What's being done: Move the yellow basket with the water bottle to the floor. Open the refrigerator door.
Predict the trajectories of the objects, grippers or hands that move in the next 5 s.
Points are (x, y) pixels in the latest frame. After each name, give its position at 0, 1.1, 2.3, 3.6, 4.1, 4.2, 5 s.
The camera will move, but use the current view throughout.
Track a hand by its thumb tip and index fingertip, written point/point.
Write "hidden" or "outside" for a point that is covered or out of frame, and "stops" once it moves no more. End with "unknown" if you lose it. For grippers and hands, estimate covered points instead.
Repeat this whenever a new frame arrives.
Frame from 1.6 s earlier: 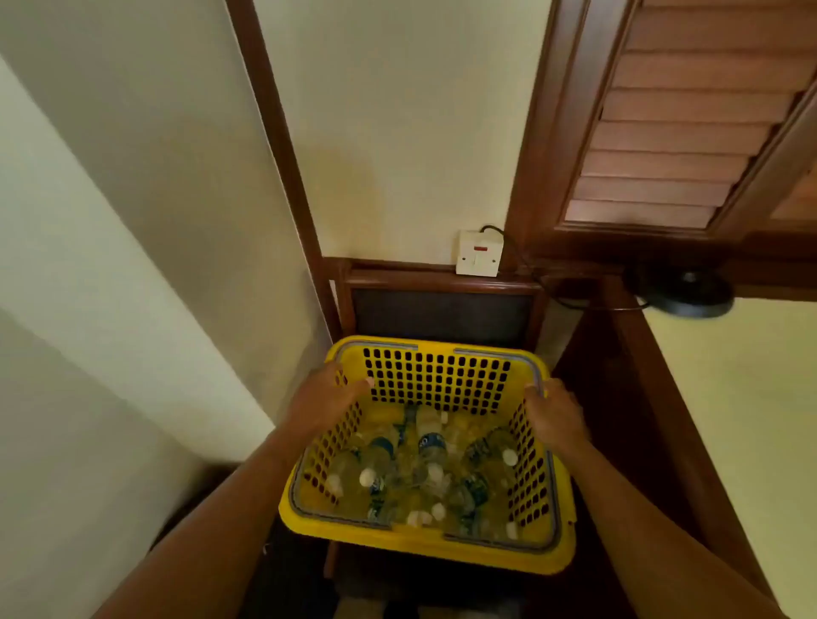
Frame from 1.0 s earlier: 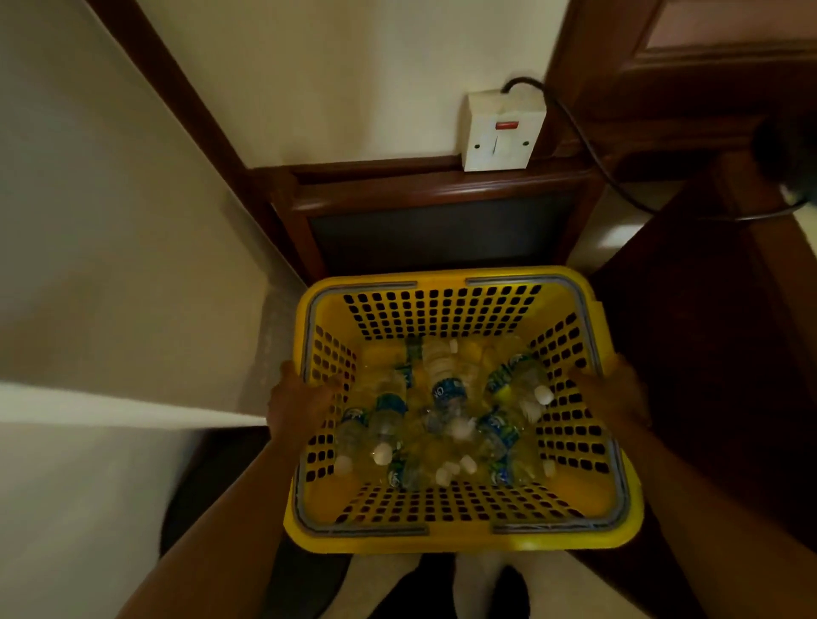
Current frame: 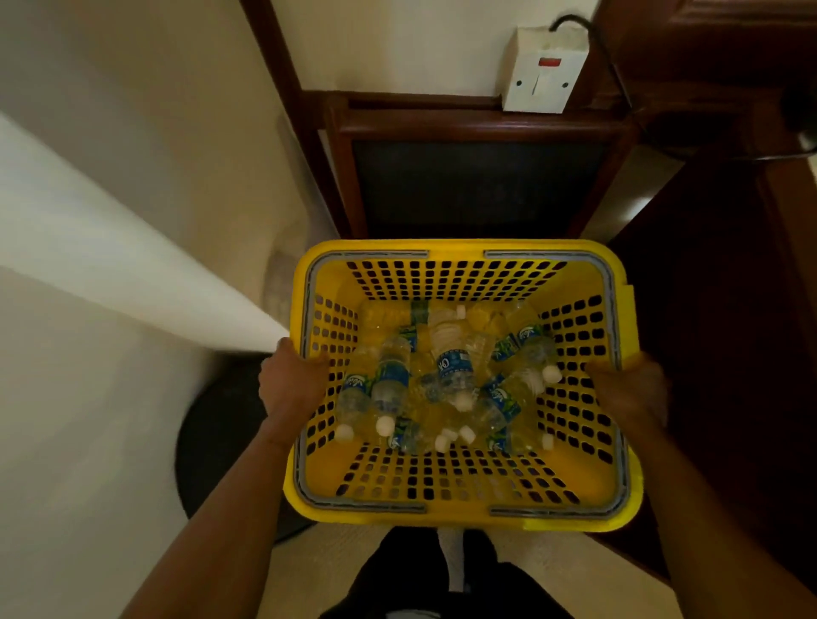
yellow plastic basket: (461, 383) outside outside outside stops
white mini-fridge door: hidden (657, 403) (657, 403) (657, 403) outside outside outside
left hand: (325, 349)/(308, 357) outside outside outside outside/(718, 587) outside/(724, 595) outside
right hand: (589, 364)/(603, 380) outside (541, 609)/(557, 592) (585, 614)/(587, 584) (744, 617)/(751, 577) (742, 609)/(751, 576) outside

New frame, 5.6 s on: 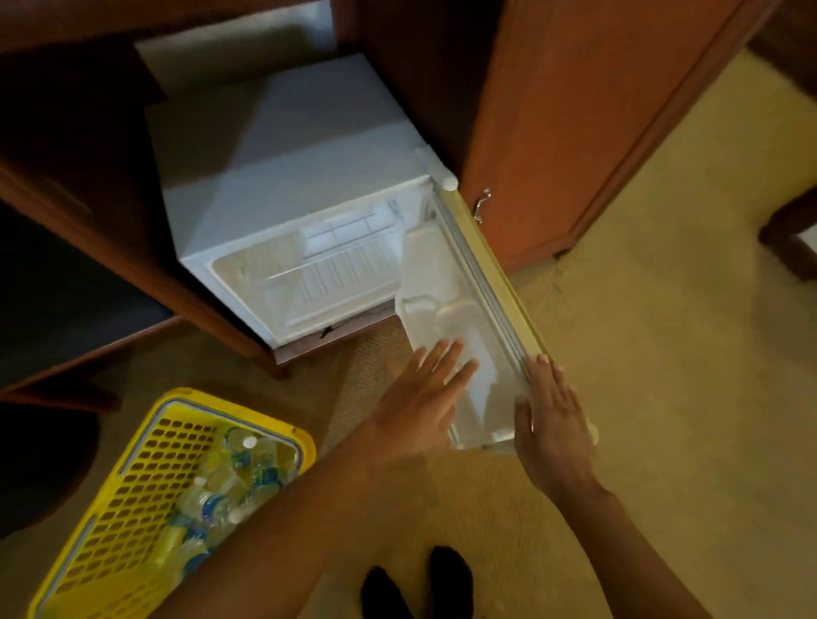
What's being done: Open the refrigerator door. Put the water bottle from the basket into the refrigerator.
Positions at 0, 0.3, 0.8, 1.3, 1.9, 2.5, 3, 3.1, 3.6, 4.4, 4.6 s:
white mini-fridge door: (479, 319) (515, 323) (531, 272) (450, 276) stops
water bottle with blue OK label: hidden hidden hidden hidden hidden (203, 515) (168, 512) (159, 506) (225, 393) (242, 267) (249, 268)
water bottle with blue-green label: (237, 440) (237, 440) (237, 440) (237, 440) (237, 440) (230, 445) (189, 453) (189, 448) (275, 341) (274, 250) (273, 253)
left hand: (451, 405)/(470, 363) (502, 300)/(523, 254) (538, 268)/(546, 226) (410, 338)/(409, 303) (192, 498)/(173, 481) (216, 492)/(170, 512) (179, 505)/(148, 510) (170, 495)/(131, 500) (245, 392)/(203, 370) (273, 284)/(234, 256) (275, 297)/(243, 254)
right hand: (524, 399)/(532, 362) (548, 345)/(591, 320) (582, 292)/(624, 268) (436, 351)/(451, 312) (220, 472)/(207, 457) (233, 459)/(209, 438) (183, 467)/(201, 439) (184, 463)/(204, 439) (273, 360)/(287, 349) (272, 262)/(285, 249) (273, 271)/(279, 242)

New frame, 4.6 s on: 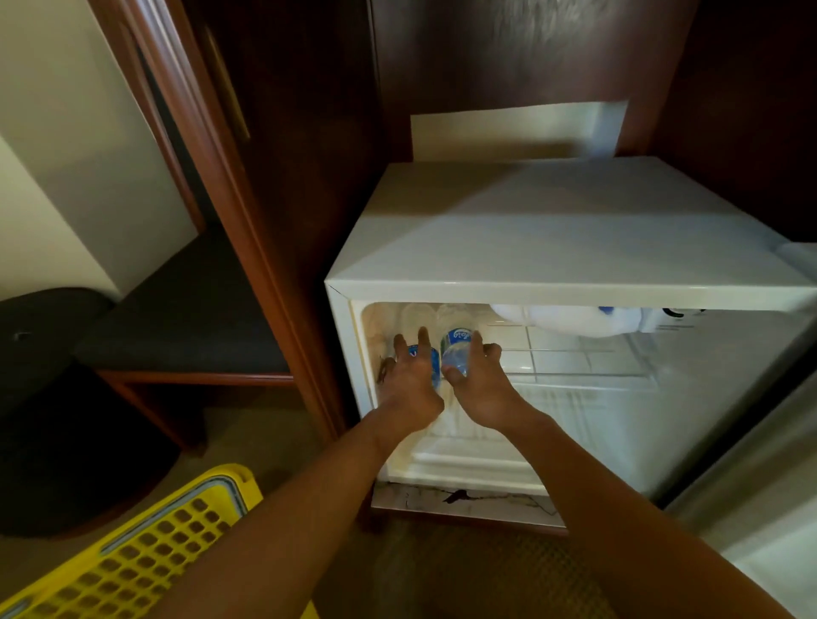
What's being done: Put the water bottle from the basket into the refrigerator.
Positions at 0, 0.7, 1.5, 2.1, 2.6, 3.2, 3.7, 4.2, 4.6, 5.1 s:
water bottle with blue OK label: (419, 350) (417, 328) stops
water bottle with blue-green label: (457, 345) (450, 335) (454, 328) stops
water bottle with white label: outside outside outside outside outside outside (264, 568) (476, 403) (494, 345) (496, 351)
water bottle with blue-green label: outside outside outside outside outside outside (342, 544) (550, 405) (541, 355) (540, 353)
left hand: (431, 405)/(421, 329) (421, 376)/(423, 317) (395, 459)/(400, 392) outside outside outside (254, 525)/(283, 529) (474, 387)/(486, 398) (514, 334)/(491, 334) (509, 374)/(496, 350)
right hand: (448, 366)/(472, 333) (444, 378)/(456, 314) (418, 445)/(424, 405) outside outside outside (335, 512)/(342, 521) (553, 389)/(548, 393) (536, 346)/(547, 350) (538, 367)/(548, 346)

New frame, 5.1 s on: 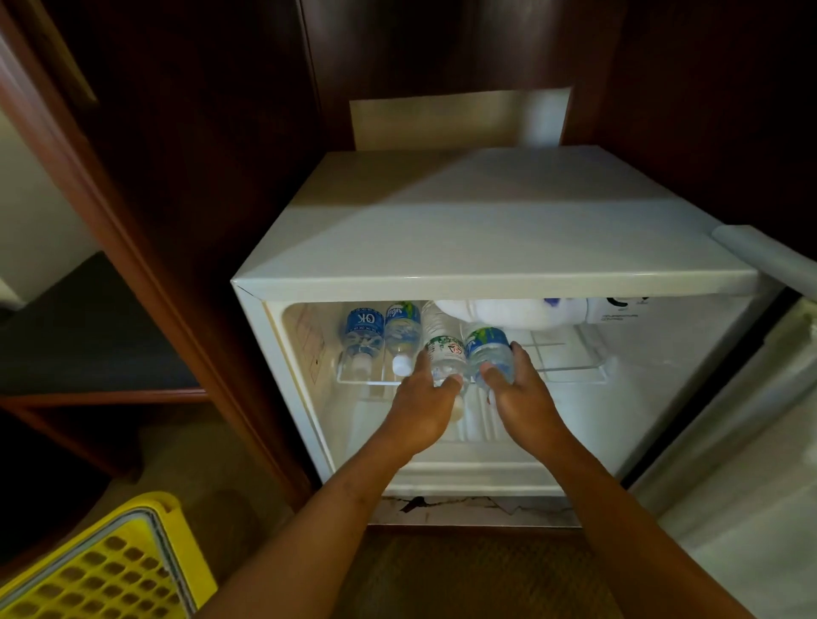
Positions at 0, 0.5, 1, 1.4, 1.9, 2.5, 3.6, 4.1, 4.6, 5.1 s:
water bottle with white label: (444, 350) (441, 330) (438, 333) stops
water bottle with blue-green label: (488, 350) (478, 335) stops
water bottle with blue-green label: outside outside outside outside outside outside (247, 618) (520, 410) (539, 361) (537, 351)
water bottle with blue-green label: outside outside outside outside outside outside (406, 594) (608, 404) (592, 353) (586, 347)
left hand: (455, 374)/(443, 348) (453, 354)/(444, 323) (441, 369)/(426, 327) (367, 448)/(362, 403) outside outside (274, 613)/(287, 591) (549, 416)/(527, 423) (573, 389)/(508, 352) (554, 378)/(515, 349)
right hand: (486, 365)/(497, 342) (471, 346)/(490, 320) (462, 370)/(493, 324) (389, 458)/(404, 412) outside outside (417, 586)/(420, 612) (581, 392)/(607, 422) (593, 365)/(611, 348) (600, 359)/(609, 337)

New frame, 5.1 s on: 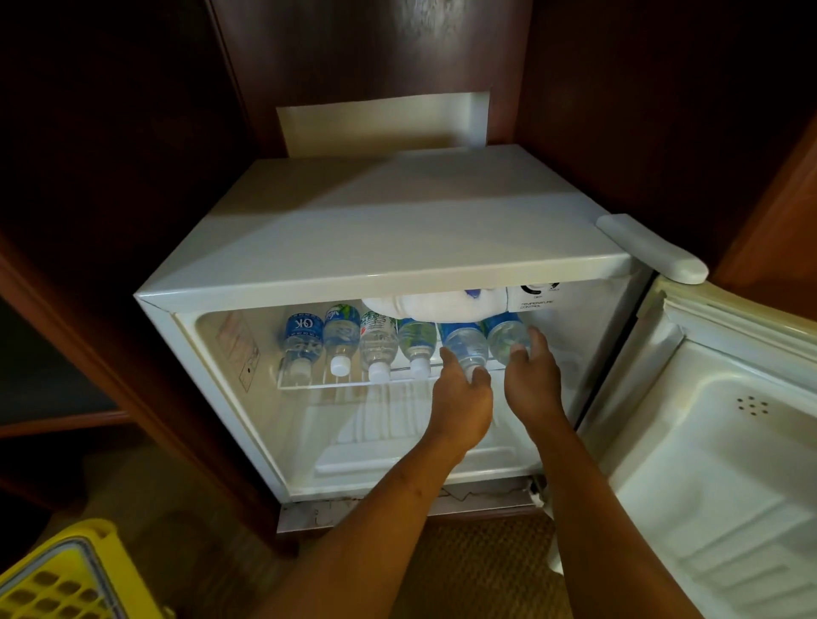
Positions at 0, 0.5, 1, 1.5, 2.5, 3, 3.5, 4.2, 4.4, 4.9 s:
water bottle with blue-green label: hidden hidden hidden hidden outside outside outside outside (707, 598) (670, 549)
water bottle with blue-green label: hidden hidden hidden hidden outside outside outside outside outside (742, 597)
left hand: (480, 366)/(446, 341) (467, 355)/(437, 327) (464, 357)/(444, 331) (231, 551)/(240, 508) outside outside outside outside/(635, 590) outside/(717, 550) (675, 541)/(711, 494)
right hand: (521, 344)/(531, 323) (519, 346)/(531, 322) (492, 342)/(514, 317) (274, 530)/(280, 492) outside outside outside outside outside/(798, 611) (691, 604)/(754, 562)

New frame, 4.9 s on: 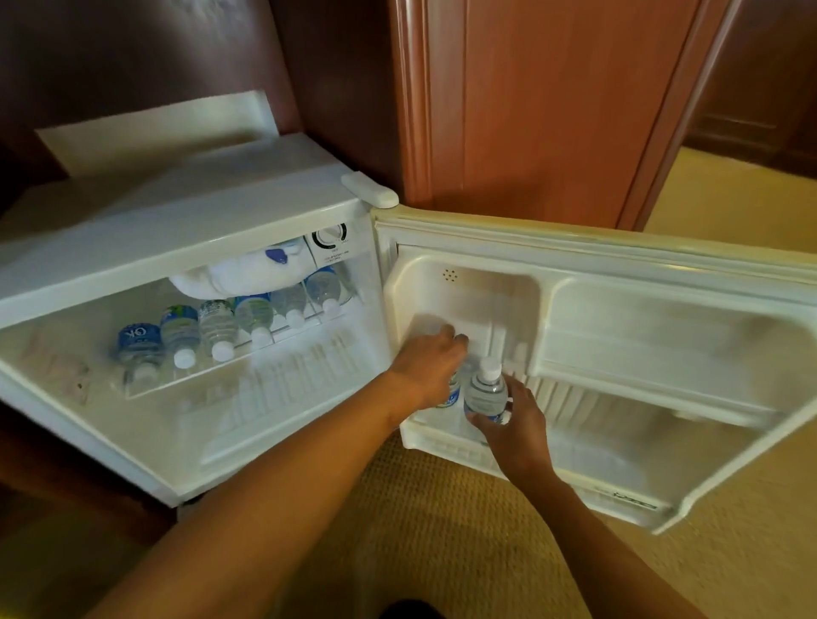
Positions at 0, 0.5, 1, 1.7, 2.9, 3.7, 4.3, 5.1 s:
water bottle with blue-green label: outside outside outside outside outside (383, 431) (528, 417) (530, 410)
water bottle with blue-green label: outside outside outside outside outside (527, 480) (588, 443) (573, 423)
left hand: (444, 379)/(460, 343) (422, 402)/(442, 356) (244, 517)/(244, 466) outside outside (430, 477)/(380, 405) (559, 451)/(542, 389) (540, 427)/(536, 354)
right hand: (466, 415)/(494, 375) (459, 418)/(490, 379) (281, 522)/(304, 452) outside outside (521, 476)/(535, 464) (586, 443)/(594, 420) (564, 425)/(586, 384)

